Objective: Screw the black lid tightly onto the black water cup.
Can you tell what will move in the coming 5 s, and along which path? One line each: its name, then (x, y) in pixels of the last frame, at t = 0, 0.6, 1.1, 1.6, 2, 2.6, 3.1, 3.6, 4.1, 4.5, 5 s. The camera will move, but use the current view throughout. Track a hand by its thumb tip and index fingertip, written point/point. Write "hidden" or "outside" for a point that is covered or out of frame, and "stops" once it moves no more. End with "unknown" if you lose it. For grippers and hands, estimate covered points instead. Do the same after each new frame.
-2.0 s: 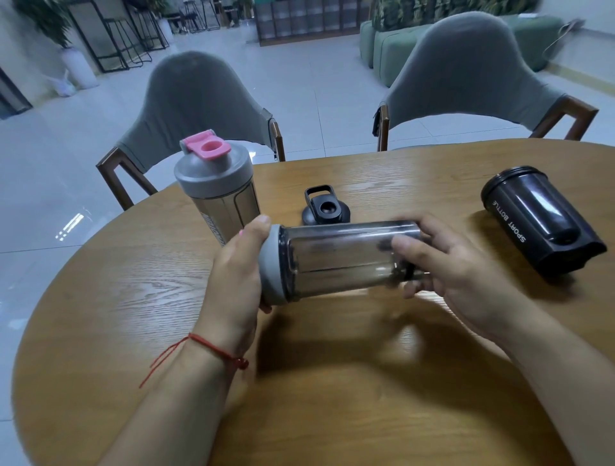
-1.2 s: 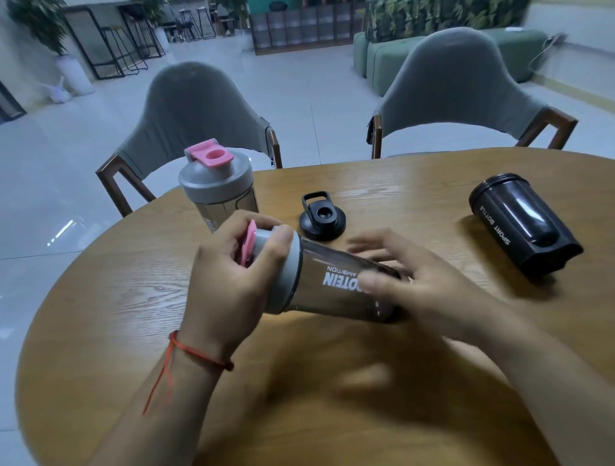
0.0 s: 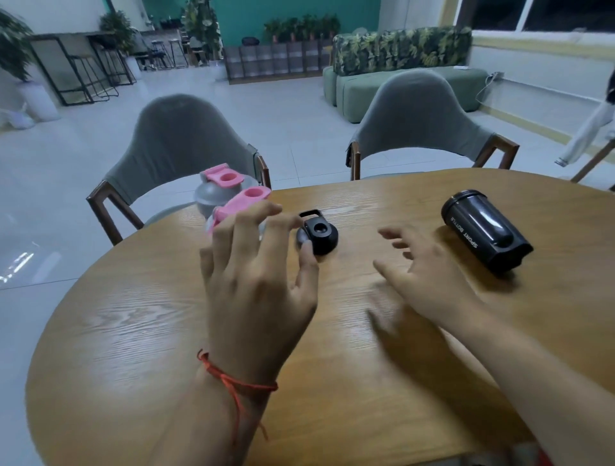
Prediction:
transparent shaker cup with grey and pink lid: (245, 240) (232, 249) (259, 260) stops
black sport bottle: (486, 232) (486, 232) (486, 232) (486, 232) (440, 240) (453, 248) (451, 257) (449, 260) (447, 255) (439, 264) (437, 260)
black lid with loop handle: (319, 233) (319, 233) (319, 233) (344, 245) (349, 258) (353, 254) (360, 258) (362, 262) (363, 254) stops
left hand: (300, 247)/(289, 228) (297, 242)/(300, 235) (349, 254)/(359, 242) (358, 252)/(335, 227) (366, 266)/(332, 243) (367, 260)/(355, 241) (370, 253)/(365, 244) (373, 257)/(364, 245) (384, 266)/(364, 241) (371, 261)/(354, 240) (373, 253)/(357, 242)
right hand: (382, 262)/(383, 233) (442, 240)/(444, 222) (468, 224)/(475, 205) (464, 224)/(476, 205) (404, 269)/(413, 231) (450, 291)/(436, 232) (452, 293)/(438, 235) (453, 296)/(435, 237) (464, 256)/(439, 217) (449, 243)/(418, 251) (456, 242)/(428, 236)

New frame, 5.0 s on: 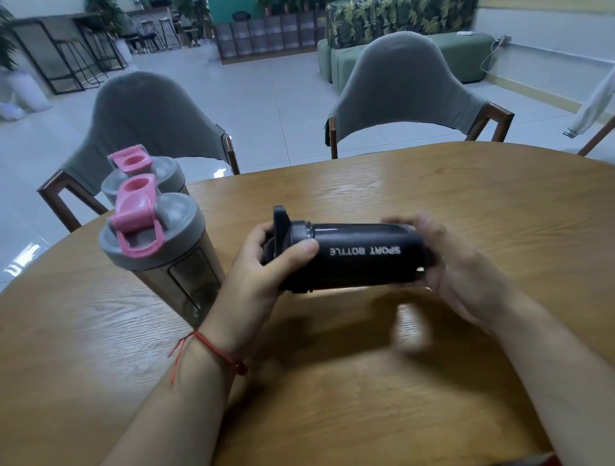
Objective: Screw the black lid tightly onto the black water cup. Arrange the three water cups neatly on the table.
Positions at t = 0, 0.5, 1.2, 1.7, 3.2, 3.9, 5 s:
transparent shaker cup with grey and pink lid: (169, 258) (169, 258) (169, 258) (169, 258) (169, 258) outside (58, 200)
black sport bottle: (367, 255) (368, 247) (362, 253) (374, 248) (277, 255) (275, 260) (275, 260)
black lid with loop handle: (289, 248) (290, 245) (285, 249) (298, 249) (279, 200) (274, 199) (274, 199)
left hand: (305, 246)/(300, 231) (313, 247)/(303, 223) (310, 240)/(300, 229) (323, 244)/(299, 223) (57, 245)/(49, 232) outside (40, 262)/(8, 250)
right hand: (406, 230)/(381, 223) (408, 225)/(390, 211) (398, 233)/(381, 226) (420, 215)/(398, 222) (200, 228)/(214, 169) outside (56, 206)/(29, 156)

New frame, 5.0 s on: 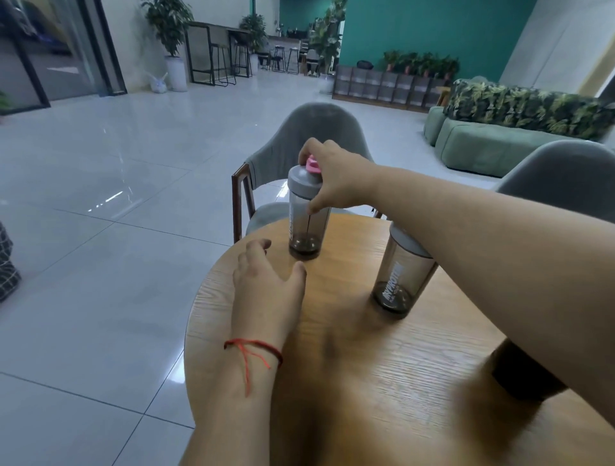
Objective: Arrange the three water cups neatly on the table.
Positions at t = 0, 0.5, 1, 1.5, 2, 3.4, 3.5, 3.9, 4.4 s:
transparent shaker cup with grey and pink lid: (406, 266) (406, 266) (393, 214) (361, 211) (358, 212) (363, 210) stops
black sport bottle: (530, 365) (530, 365) (530, 365) (530, 365) (530, 365) (434, 244) (421, 236) (423, 222) (397, 232)
black lid with loop handle: (596, 308) (596, 308) (596, 308) hidden hidden (489, 197) (466, 175) (442, 180) (406, 193)
left hand: (298, 262)/(268, 239) (347, 268)/(330, 245) (358, 267)/(335, 244) (332, 261)/(311, 242) (341, 265)/(317, 244) (441, 277)/(399, 241) (419, 255)/(392, 244) (381, 254)/(362, 247) (374, 257)/(354, 245)
right hand: (310, 215)/(304, 167) (395, 206)/(373, 178) (389, 201)/(396, 157) (347, 194)/(359, 158) (343, 207)/(358, 157) (464, 213)/(460, 200) (460, 209)/(450, 180) (419, 194)/(457, 177) (394, 218)/(409, 184)

